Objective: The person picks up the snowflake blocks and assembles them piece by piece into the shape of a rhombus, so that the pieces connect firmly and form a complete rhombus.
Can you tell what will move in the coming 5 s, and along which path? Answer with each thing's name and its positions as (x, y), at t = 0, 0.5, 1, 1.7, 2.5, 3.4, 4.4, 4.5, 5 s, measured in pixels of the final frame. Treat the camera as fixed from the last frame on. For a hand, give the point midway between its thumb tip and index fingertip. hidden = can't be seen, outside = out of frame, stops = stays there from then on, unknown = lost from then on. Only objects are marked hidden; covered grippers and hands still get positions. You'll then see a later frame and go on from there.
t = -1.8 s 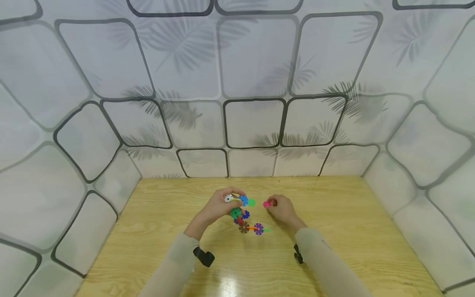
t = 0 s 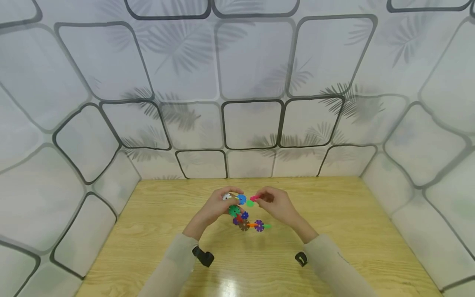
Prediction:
multicolored chain of snowflake blocks: (237, 214) (237, 212) (237, 212) (239, 216) (236, 218) (232, 219) (229, 219) stops
pink snowflake block: (255, 198) (252, 198) (251, 198) (250, 200) (248, 202) (244, 202) (241, 203) stops

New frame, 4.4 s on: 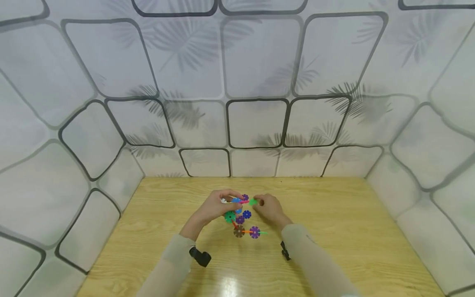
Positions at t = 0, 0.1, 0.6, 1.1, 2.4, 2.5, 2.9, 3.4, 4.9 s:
right hand: (253, 202) (252, 202) (255, 203) (262, 199) (255, 195) (255, 195) (253, 195) (252, 195) (250, 198)

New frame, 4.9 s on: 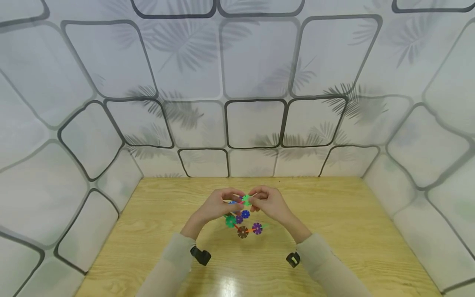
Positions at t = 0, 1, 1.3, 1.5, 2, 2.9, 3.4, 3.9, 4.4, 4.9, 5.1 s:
dark blue snowflake block: (246, 214) (246, 214) (246, 214) (246, 214) (246, 214) (250, 210) (252, 198) (250, 195) stops
right hand: (248, 198) (255, 196) (251, 203) (248, 206) (246, 211) (251, 209) (255, 199) (253, 195) stops

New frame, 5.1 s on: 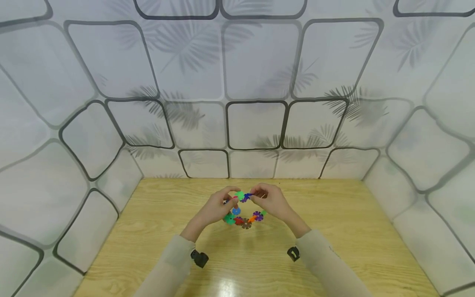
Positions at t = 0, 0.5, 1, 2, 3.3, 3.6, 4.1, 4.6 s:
multicolored chain of snowflake blocks: (234, 219) (235, 219) (235, 219) (236, 222) (236, 227) (235, 228) stops
light green snowflake block: (240, 196) (240, 196) (239, 197) (239, 200) (233, 202) (232, 203) stops
dark blue snowflake block: (248, 195) (248, 196) (246, 196) (245, 199) (240, 200) stops

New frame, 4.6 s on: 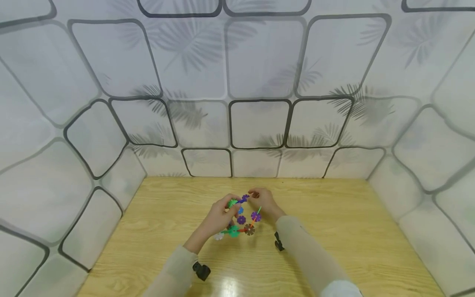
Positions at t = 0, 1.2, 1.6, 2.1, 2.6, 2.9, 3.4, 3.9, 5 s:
purple snowflake block: (246, 198) (247, 197) (249, 190) (248, 188) (247, 189) (247, 191) (247, 193) (247, 192) (242, 197)
right hand: (248, 196) (249, 197) (250, 189) (249, 186) (248, 187) (248, 188) (249, 189) (248, 189) (245, 195)

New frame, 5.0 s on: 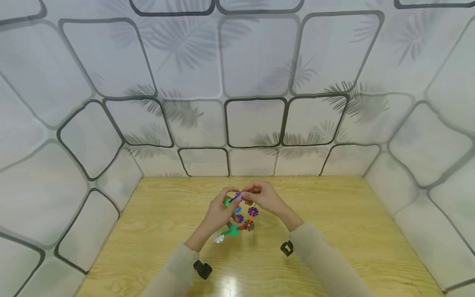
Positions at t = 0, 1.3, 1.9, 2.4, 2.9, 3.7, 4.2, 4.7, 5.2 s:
light green snowflake block: (227, 201) (219, 206) (219, 206) (219, 207) (220, 208) (222, 207) stops
light blue snowflake block: (237, 210) (237, 210) (237, 210) (236, 208) (242, 204) (243, 193) stops
right hand: (242, 194) (238, 198) (236, 206) (236, 208) (243, 202) (245, 191) stops

